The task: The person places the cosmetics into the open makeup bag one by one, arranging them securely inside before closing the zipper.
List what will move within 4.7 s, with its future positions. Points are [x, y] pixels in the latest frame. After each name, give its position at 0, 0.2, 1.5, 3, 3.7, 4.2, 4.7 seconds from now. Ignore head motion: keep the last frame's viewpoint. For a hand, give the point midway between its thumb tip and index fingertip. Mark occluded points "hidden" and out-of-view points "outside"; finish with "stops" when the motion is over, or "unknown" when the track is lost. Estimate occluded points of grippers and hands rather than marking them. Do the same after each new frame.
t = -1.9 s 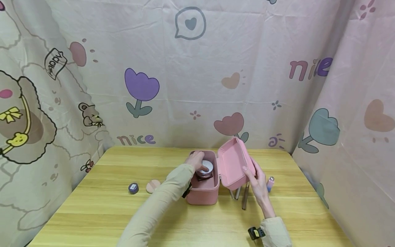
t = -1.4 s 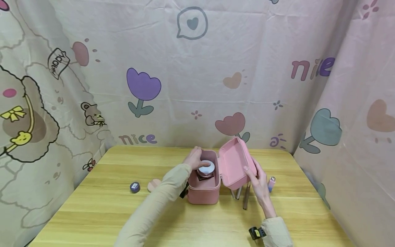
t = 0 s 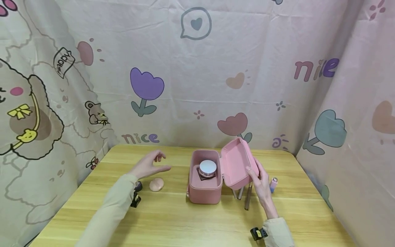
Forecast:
small dark purple jar: [139, 186] [139, 186] [137, 186] [152, 172] [169, 166] [184, 163] [196, 165]
left hand: [163, 165] [151, 168] [133, 189] [147, 174] [166, 168] [182, 165] [195, 168]

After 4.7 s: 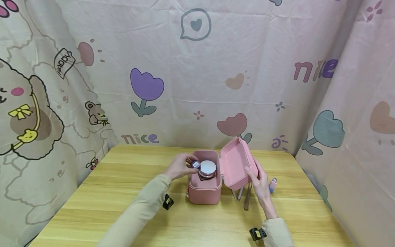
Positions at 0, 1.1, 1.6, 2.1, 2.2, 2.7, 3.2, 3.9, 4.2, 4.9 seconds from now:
small dark purple jar: [196, 165] [211, 173] [213, 176] [214, 178] [214, 179] stops
left hand: [194, 168] [208, 176] [210, 179] [211, 181] [211, 181] [210, 180] [210, 169] [184, 159] [170, 165] [153, 182]

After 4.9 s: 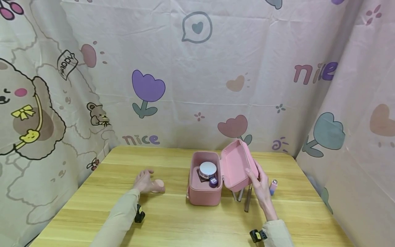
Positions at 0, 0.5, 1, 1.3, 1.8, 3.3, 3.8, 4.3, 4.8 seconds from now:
round peach powder puff: [158, 185] [158, 184] [158, 183] [159, 183] [162, 177] [195, 159] [204, 159] [208, 161] [204, 167]
left hand: [153, 183] [154, 187] [154, 188] [154, 186] [159, 179] [192, 161] [200, 161] [204, 162] [200, 154]

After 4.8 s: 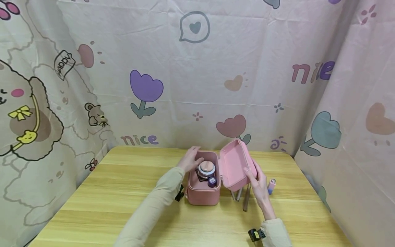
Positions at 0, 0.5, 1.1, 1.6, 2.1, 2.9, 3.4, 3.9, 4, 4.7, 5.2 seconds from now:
left hand: [198, 154] [189, 154] [188, 155] [189, 155] [189, 156] [186, 158] [182, 163] [180, 165] [180, 166] [176, 169] [176, 172]
right hand: [246, 165] [246, 164] [245, 164] [246, 164] [247, 163] [249, 160] [248, 156] [245, 151] [244, 151] [238, 145] [239, 150]

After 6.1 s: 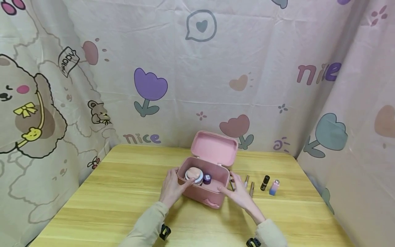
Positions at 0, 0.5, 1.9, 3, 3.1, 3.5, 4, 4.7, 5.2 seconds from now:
left hand: [182, 175] [184, 178] [180, 165] [180, 169] [180, 169] [180, 172] [181, 174] stops
right hand: [221, 181] [219, 181] [223, 177] [223, 177] [223, 177] [224, 177] [224, 175] [224, 172] [222, 172]

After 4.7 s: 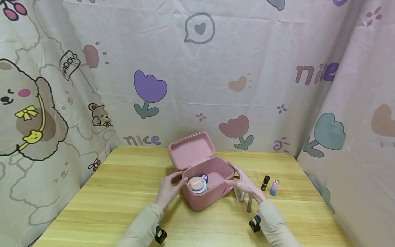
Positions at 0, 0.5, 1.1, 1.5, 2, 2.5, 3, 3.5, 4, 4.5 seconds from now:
left hand: [181, 177] [180, 176] [166, 149] [166, 146] [166, 147] [162, 151] [161, 156] [161, 160] [162, 164] [163, 169]

